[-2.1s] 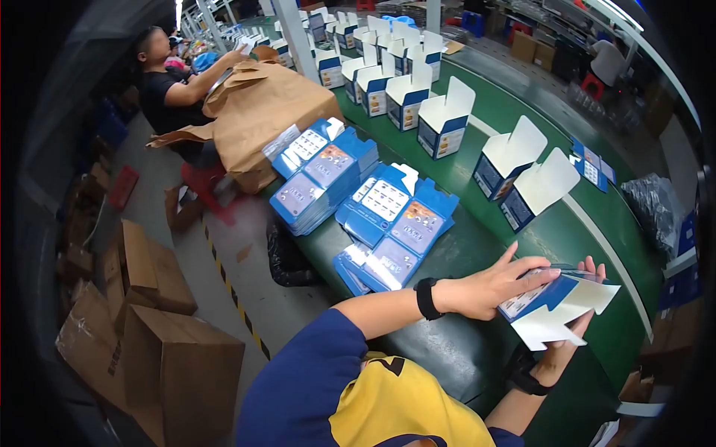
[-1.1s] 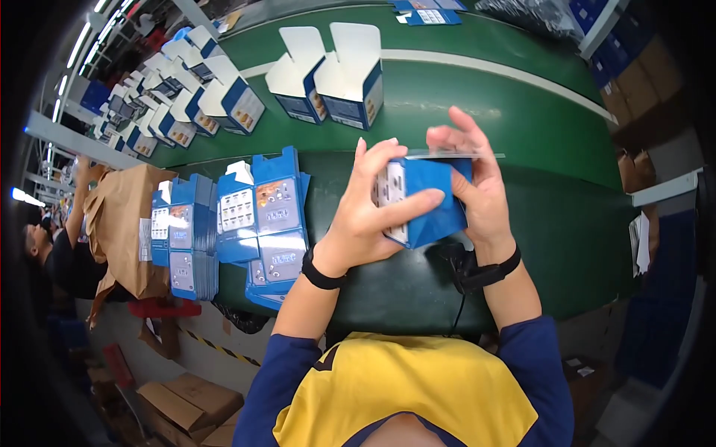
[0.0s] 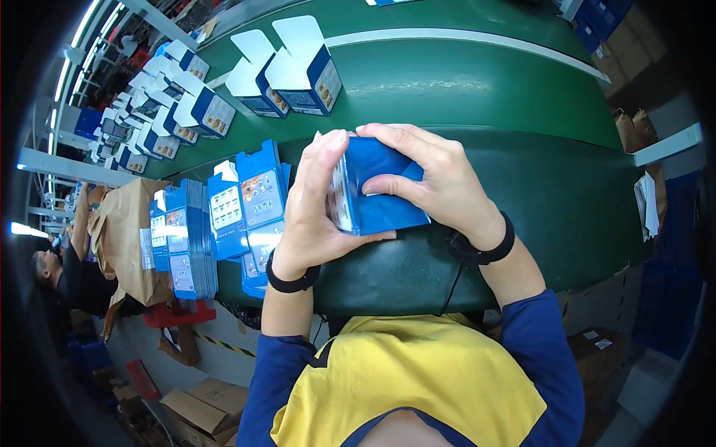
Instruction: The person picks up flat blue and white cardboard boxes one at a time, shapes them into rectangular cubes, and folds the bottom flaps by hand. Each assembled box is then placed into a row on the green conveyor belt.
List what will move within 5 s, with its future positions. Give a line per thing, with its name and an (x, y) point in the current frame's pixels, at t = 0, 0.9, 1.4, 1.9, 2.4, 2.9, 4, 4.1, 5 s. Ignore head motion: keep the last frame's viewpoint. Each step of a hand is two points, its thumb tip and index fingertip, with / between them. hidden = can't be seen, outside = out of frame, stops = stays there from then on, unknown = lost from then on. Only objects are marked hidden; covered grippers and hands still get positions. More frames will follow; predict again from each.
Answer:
blue and white cardboard box: (378, 186) (359, 140) (376, 54) stops
blue and white cardboard box: hidden hidden (273, 211) (331, 205) (383, 163) (431, 130) (456, 141) (457, 142) (492, 141)
left hand: (389, 233)/(344, 138) (316, 188)/(309, 142) (266, 215)/(217, 178) (318, 214)/(262, 176) (322, 160)/(306, 133) (412, 212)/(371, 155) (435, 204)/(411, 138) (436, 206)/(400, 136) (438, 188)/(450, 115)
right hand: (373, 189)/(367, 126) (389, 150)/(371, 123) (386, 118)/(423, 60) (365, 226)/(375, 169) (412, 214)/(407, 162) (444, 193)/(447, 74) (449, 175)/(438, 120) (444, 173)/(433, 119) (471, 149)/(450, 86)

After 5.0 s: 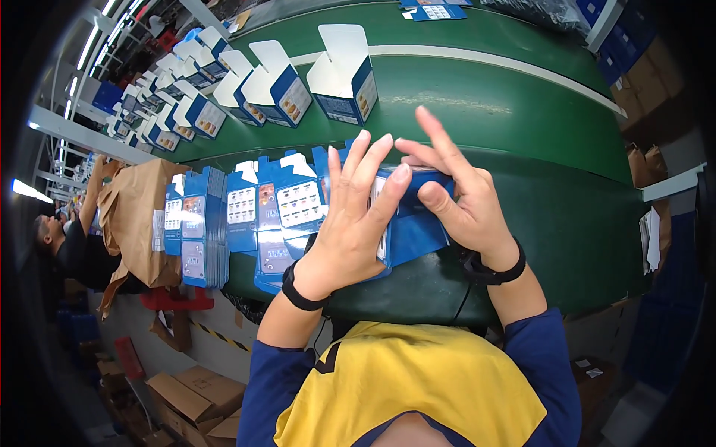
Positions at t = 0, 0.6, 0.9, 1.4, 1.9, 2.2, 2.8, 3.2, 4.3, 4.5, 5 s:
blue and white cardboard box: (408, 218) (382, 183) (401, 70) (396, 71) stops
blue and white cardboard box: hidden hidden (340, 200) (346, 197) (351, 179) (403, 152) (423, 172) (447, 166) (467, 176) (471, 173) (430, 137)
left hand: (402, 225)/(405, 158) (380, 231)/(401, 213) (319, 208)/(289, 158) (330, 214)/(298, 168) (316, 171)/(294, 146) (385, 218)/(381, 162) (401, 221)/(359, 158) (422, 217)/(417, 187) (445, 229)/(429, 146) (444, 237)/(423, 139) (378, 194)/(402, 170)
right hand: (422, 199)/(418, 119) (432, 158)/(416, 129) (405, 101)/(447, 53) (361, 207)/(381, 162) (383, 230)/(382, 172) (397, 205)/(430, 100) (422, 218)/(426, 115) (454, 178)/(439, 102) (452, 163)/(438, 127) (460, 163)/(443, 118) (447, 136)/(431, 112)

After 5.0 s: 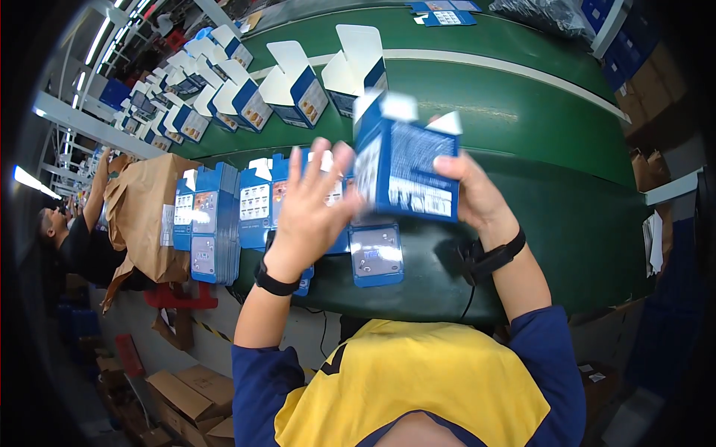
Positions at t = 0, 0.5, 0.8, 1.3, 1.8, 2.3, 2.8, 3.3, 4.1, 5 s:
blue and white cardboard box: (406, 159) (377, 61) stops
blue and white cardboard box: hidden (356, 210) (366, 206) (363, 184) (419, 185) (439, 190) (452, 211) (462, 189) (479, 186) (442, 61)
left hand: (359, 217)/(378, 196) (335, 224)/(309, 169) (345, 221)/(322, 167) (331, 175)/(318, 143) (399, 239)/(370, 170) (418, 230)/(393, 186) (430, 247)/(416, 192) (446, 225)/(454, 138) (449, 233)/(498, 219) (371, 190)/(350, 135)
right hand: (436, 154)/(425, 123) (413, 127)/(459, 92) (392, 194)/(417, 157) (380, 247)/(389, 168) (421, 234)/(458, 102) (430, 202)/(445, 106) (439, 229)/(438, 171) (445, 189)/(448, 140) (507, 135)/(460, 105) (434, 175)/(448, 138)

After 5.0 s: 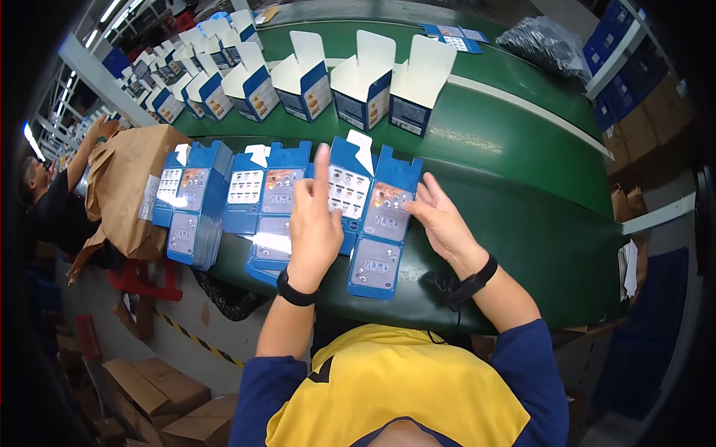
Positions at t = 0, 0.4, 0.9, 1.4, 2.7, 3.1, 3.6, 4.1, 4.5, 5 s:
blue and white cardboard box: (373, 215) (334, 201) (446, 161) (434, 203) (470, 226) (502, 218) (467, 87) (450, 88) stops
blue and white cardboard box: hidden hidden hidden hidden hidden hidden (377, 217) (388, 209) (393, 234) (393, 248)
left hand: (338, 210)/(322, 152) (300, 169)/(267, 133) (430, 262)/(413, 171) (389, 236)/(341, 165) (423, 256)/(429, 165) (431, 276)/(446, 194) (351, 220)/(335, 160) (362, 214)/(344, 161) (364, 232)/(336, 181) (386, 220)/(338, 167)
right hand: (404, 203)/(427, 168) (381, 237)/(373, 194) (412, 215)/(458, 115) (426, 239)/(435, 132) (444, 214)/(432, 154) (516, 191)/(478, 120) (429, 116)/(479, 75) (430, 187)/(448, 165) (426, 222)/(441, 174) (412, 238)/(401, 209)

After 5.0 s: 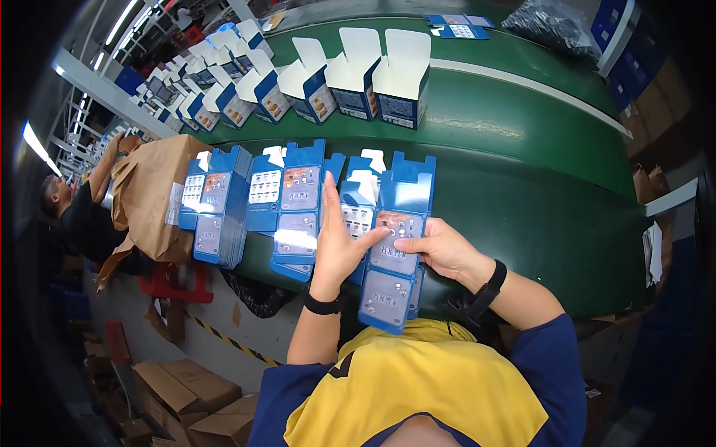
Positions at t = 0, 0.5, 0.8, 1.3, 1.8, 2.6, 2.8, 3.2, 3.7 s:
blue and white cardboard box: (383, 248) (390, 183) (424, 196) (423, 203) (421, 210) (422, 213) (420, 218) (447, 209) (427, 188)
left hand: (377, 221)/(325, 172) (367, 200)/(348, 158) (430, 285)/(419, 208) (419, 235)/(372, 162) (426, 237)/(422, 196) (423, 248)/(421, 184) (425, 260)/(408, 179) (441, 245)/(432, 159) (430, 259)/(457, 249)
right hand: (399, 238)/(393, 209) (395, 229)/(415, 131) (436, 242)/(474, 111) (434, 229)/(475, 119) (442, 201)/(447, 126) (415, 207)/(417, 162) (427, 218)/(416, 167) (483, 192)/(470, 116) (473, 147)/(447, 126)

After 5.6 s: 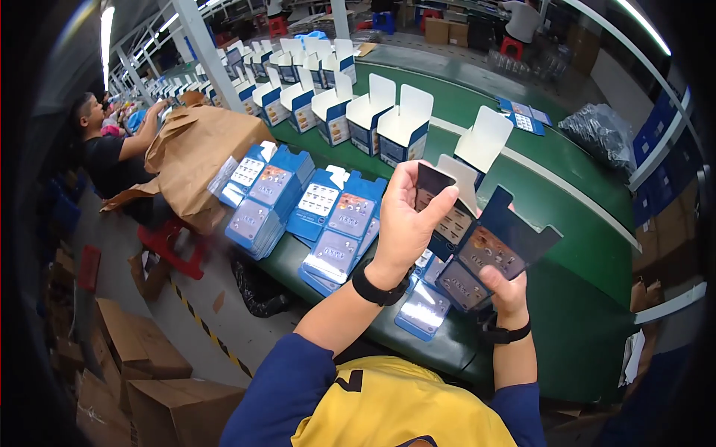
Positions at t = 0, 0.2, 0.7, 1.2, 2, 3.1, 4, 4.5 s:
blue and white cardboard box: (479, 237) (482, 242) (521, 261) (474, 259) (495, 270) (508, 280) (471, 251) (484, 285)
left hand: (452, 194)/(437, 166) (451, 199)/(440, 180) (500, 329)/(501, 210) (444, 326)/(453, 253) (460, 301)/(472, 275) (462, 305)/(488, 254) (421, 229)/(428, 201) (445, 309)/(439, 234)
right hand: (487, 267)/(515, 208) (466, 298)/(480, 224) (488, 290)/(532, 206) (481, 335)/(534, 212) (524, 275)/(521, 210) (524, 255)/(517, 226) (466, 297)/(465, 270) (458, 323)/(473, 282)

